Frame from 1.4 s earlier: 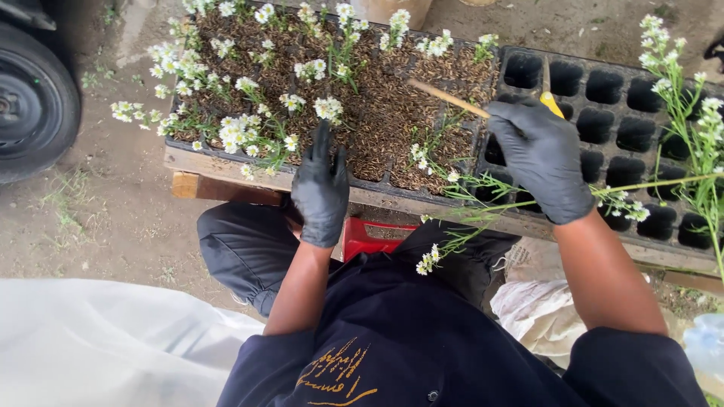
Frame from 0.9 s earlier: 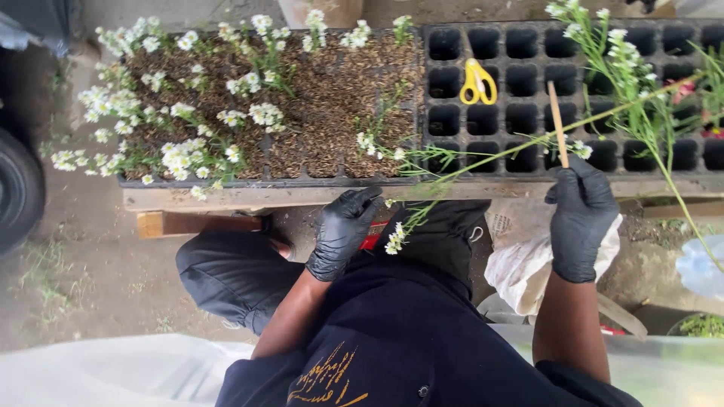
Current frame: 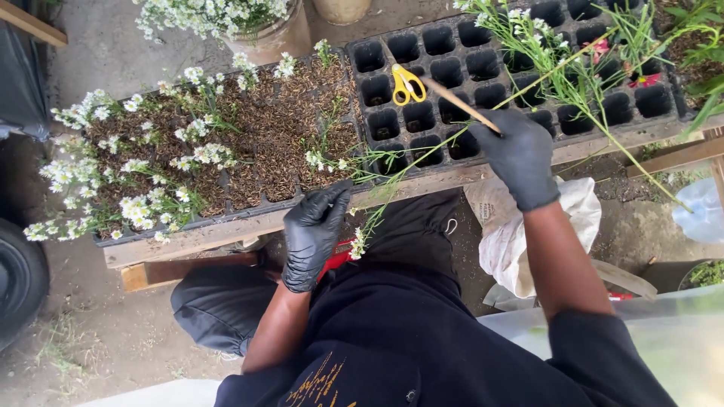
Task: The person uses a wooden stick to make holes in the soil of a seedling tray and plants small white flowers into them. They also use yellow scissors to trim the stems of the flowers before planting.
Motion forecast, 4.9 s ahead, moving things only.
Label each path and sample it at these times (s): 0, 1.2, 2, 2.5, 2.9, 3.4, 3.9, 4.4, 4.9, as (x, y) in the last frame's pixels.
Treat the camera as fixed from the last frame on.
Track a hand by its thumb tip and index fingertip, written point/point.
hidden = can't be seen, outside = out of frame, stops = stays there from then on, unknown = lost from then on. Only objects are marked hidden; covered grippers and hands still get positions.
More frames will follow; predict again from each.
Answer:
wooden stick: (462, 105) (439, 84) (310, 113) (298, 103) (280, 108) (289, 110) (283, 106) (289, 108) (289, 109)
short white flower cluster sprig: (328, 163) (364, 122) (222, 158) (196, 138) (202, 128) (225, 114) (244, 112) (249, 113) (250, 111)
left hand: (347, 192)/(347, 187) (343, 174)/(337, 164) (246, 148)/(241, 151) (218, 140)/(209, 141) (222, 128)/(222, 138) (243, 120)/(232, 115) (250, 120)/(254, 122) (254, 124)/(251, 119) (254, 123)/(258, 123)
right hand: (469, 125)/(480, 113) (395, 123)/(394, 109) (340, 146)/(332, 130) (346, 95)/(313, 92) (304, 92)/(306, 96) (301, 94)/(317, 97) (315, 89)/(297, 90) (329, 88)/(311, 92) (332, 91)/(309, 93)

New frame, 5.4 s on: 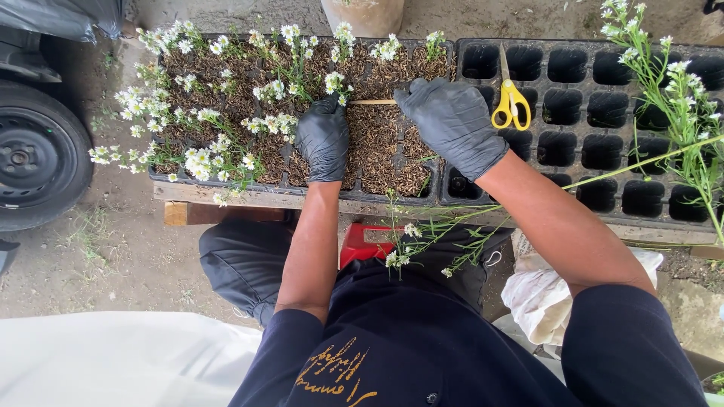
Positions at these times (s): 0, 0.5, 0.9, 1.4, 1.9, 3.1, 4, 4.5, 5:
wooden stick: (379, 102) (393, 113) (387, 100) (381, 87) (394, 120) (368, 127) (337, 122) (329, 133) (339, 139)
left hand: (336, 105)/(337, 100) (342, 124)/(334, 115) (348, 121)/(340, 114) (344, 112)/(337, 119) (352, 133)/(348, 124) (341, 182)/(340, 170) (336, 195)/(335, 182) (332, 198)/(331, 185) (328, 193)/(326, 183)
right hand: (430, 96)/(402, 90) (438, 110)/(432, 110) (431, 108)/(420, 105) (417, 95)/(408, 93) (431, 121)/(429, 122) (413, 143)/(402, 134) (372, 168)/(356, 142) (358, 170)/(352, 147) (375, 185)/(361, 161)

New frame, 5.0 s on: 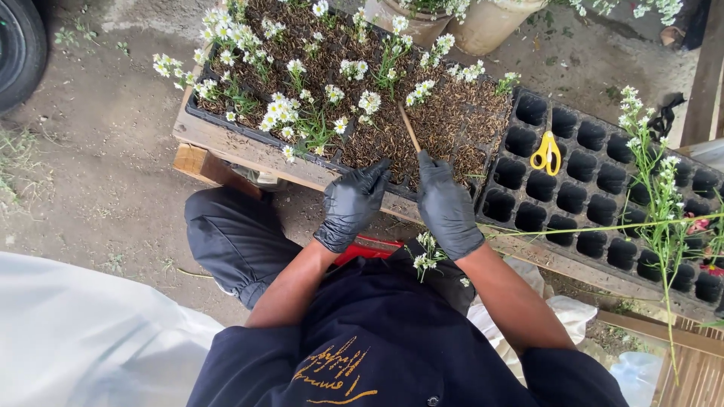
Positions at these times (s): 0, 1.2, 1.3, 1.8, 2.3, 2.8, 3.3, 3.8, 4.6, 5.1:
wooden stick: (409, 129) (420, 136) (433, 135) (420, 145) (395, 152) (426, 145) (571, 216) (657, 247) (600, 163) (582, 181)
left hand: (385, 176)/(387, 166) (381, 169)/(386, 161) (382, 170)/(387, 161) (369, 169)/(371, 160) (354, 167)/(358, 158) (364, 182)/(371, 170) (399, 197)/(411, 184) (405, 199)/(413, 187) (398, 197)/(408, 189) (396, 197)/(403, 190)
right hand: (429, 181)/(424, 155) (465, 181)/(447, 148) (474, 187)/(457, 152) (466, 194)/(448, 158) (449, 182)/(428, 160) (468, 183)/(457, 161) (565, 235)/(568, 234) (642, 281)/(648, 274) (596, 195)/(611, 180) (588, 223)/(595, 205)

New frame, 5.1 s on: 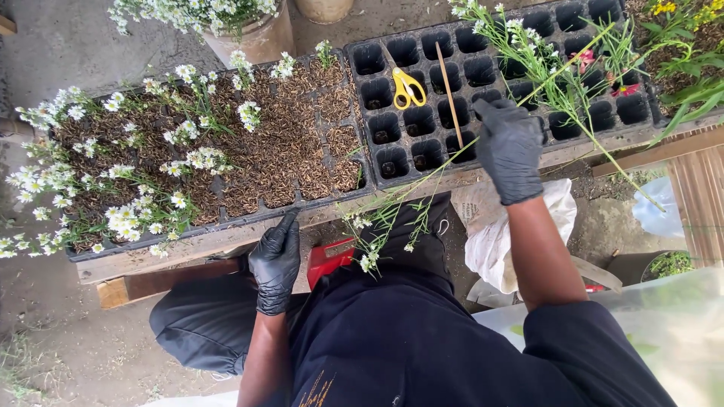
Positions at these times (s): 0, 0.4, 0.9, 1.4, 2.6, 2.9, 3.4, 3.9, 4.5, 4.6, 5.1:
long branched white flower stem: (473, 141) (473, 141) (504, 142) (539, 185) (507, 172) (493, 152) (472, 187) (469, 218) (467, 267) (469, 271) (463, 215)
left hand: (294, 222)/(293, 214) (293, 226)/(293, 218) (292, 231)/(293, 220) (294, 230)/(290, 218) (331, 195)/(329, 184) (339, 194)/(335, 183) (352, 173)/(349, 160) (384, 148)/(381, 130) (409, 120)/(396, 111) (410, 112)/(400, 105) (408, 110)/(394, 93)
right hand: (484, 128)/(478, 110) (501, 147)/(490, 135) (488, 130)/(481, 126) (567, 134)/(544, 125) (493, 170)/(488, 160) (490, 145)/(489, 132) (471, 179)/(465, 167) (464, 191)/(461, 181) (447, 204)/(445, 189) (453, 202)/(444, 189) (436, 242)/(432, 232)

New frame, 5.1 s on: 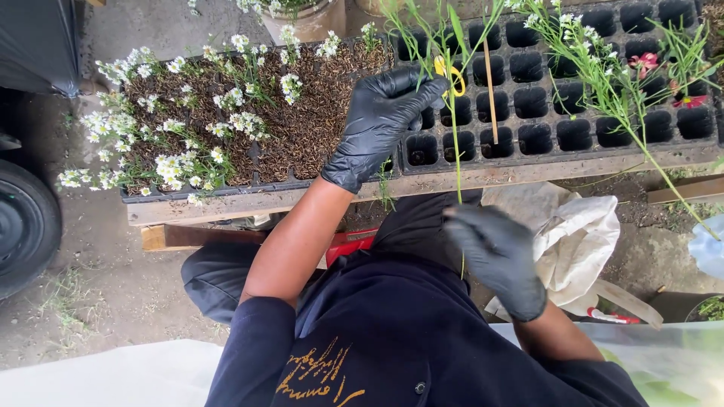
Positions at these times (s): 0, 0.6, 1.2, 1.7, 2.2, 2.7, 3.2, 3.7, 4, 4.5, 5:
yellow scissors: (447, 74) (447, 74) (447, 74) (447, 74) (445, 64) (546, 113) (514, 144) (516, 134) (511, 132) (526, 113) (509, 103)
long branched white flower stem: (457, 147) (454, 145) (447, 136) (449, 134) (449, 135) (455, 138) (470, 144) (477, 136) (479, 119) (481, 110) (461, 121)
thin green leafy sprig: (386, 188) (383, 185) hidden hidden hidden (355, 115) stops
left hand: (441, 86)/(431, 71) (441, 87)/(438, 74) (436, 77)/(427, 71) (433, 82)/(425, 75) (440, 82)/(432, 75) (440, 86)/(433, 80) (457, 91)/(451, 85) (474, 99)/(469, 91) (473, 99)/(469, 92) (479, 70)/(479, 59) (456, 61)/(450, 57)
right hand: (452, 226)/(450, 215) (385, 197)/(393, 196) (439, 177)/(448, 184) (457, 78)/(466, 80) (458, 83)/(465, 77) (497, 170)/(498, 140) (471, 189)/(460, 173) (472, 175)/(464, 158) (468, 175)/(466, 152) (481, 163)/(483, 140) (459, 155)/(461, 129)

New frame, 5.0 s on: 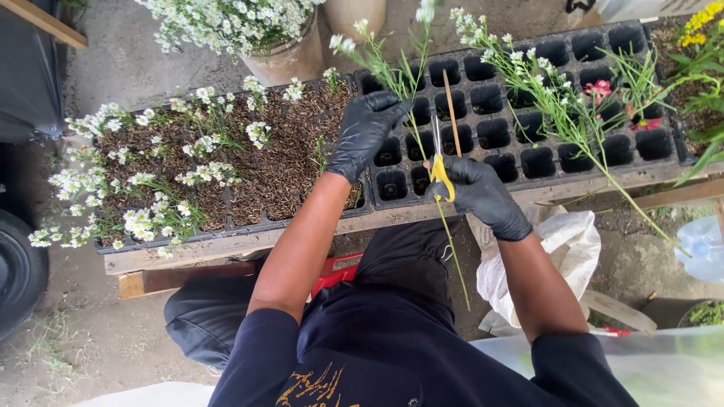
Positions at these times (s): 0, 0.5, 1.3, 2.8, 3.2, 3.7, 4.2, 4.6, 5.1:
yellow scissors: (439, 168) (396, 177) (390, 167) (399, 144) (393, 135) (399, 127) (372, 128) (341, 118) (321, 159)
long branched white flower stem: (424, 158) (408, 159) (409, 154) (413, 153) (413, 155) (419, 162) (434, 142) (439, 131) (440, 140)
small sprig with one white bloom: hidden hidden hidden hidden hidden (348, 101) (357, 203) (291, 222) (267, 225)
left hand: (413, 103)/(407, 99) (391, 117)/(386, 114) (388, 121)/(383, 118) (389, 116)/(386, 112) (385, 112)/(384, 112) (382, 124)/(380, 122) (389, 218)/(387, 212) (328, 240)/(326, 238) (303, 239)/(298, 240)
right hand: (425, 190)/(427, 164) (401, 194)/(400, 173) (385, 190)/(389, 168) (406, 173)/(406, 157) (401, 167)/(403, 154) (398, 160)/(405, 145) (417, 152)/(414, 122) (419, 124)/(414, 91) (406, 154)/(409, 132)

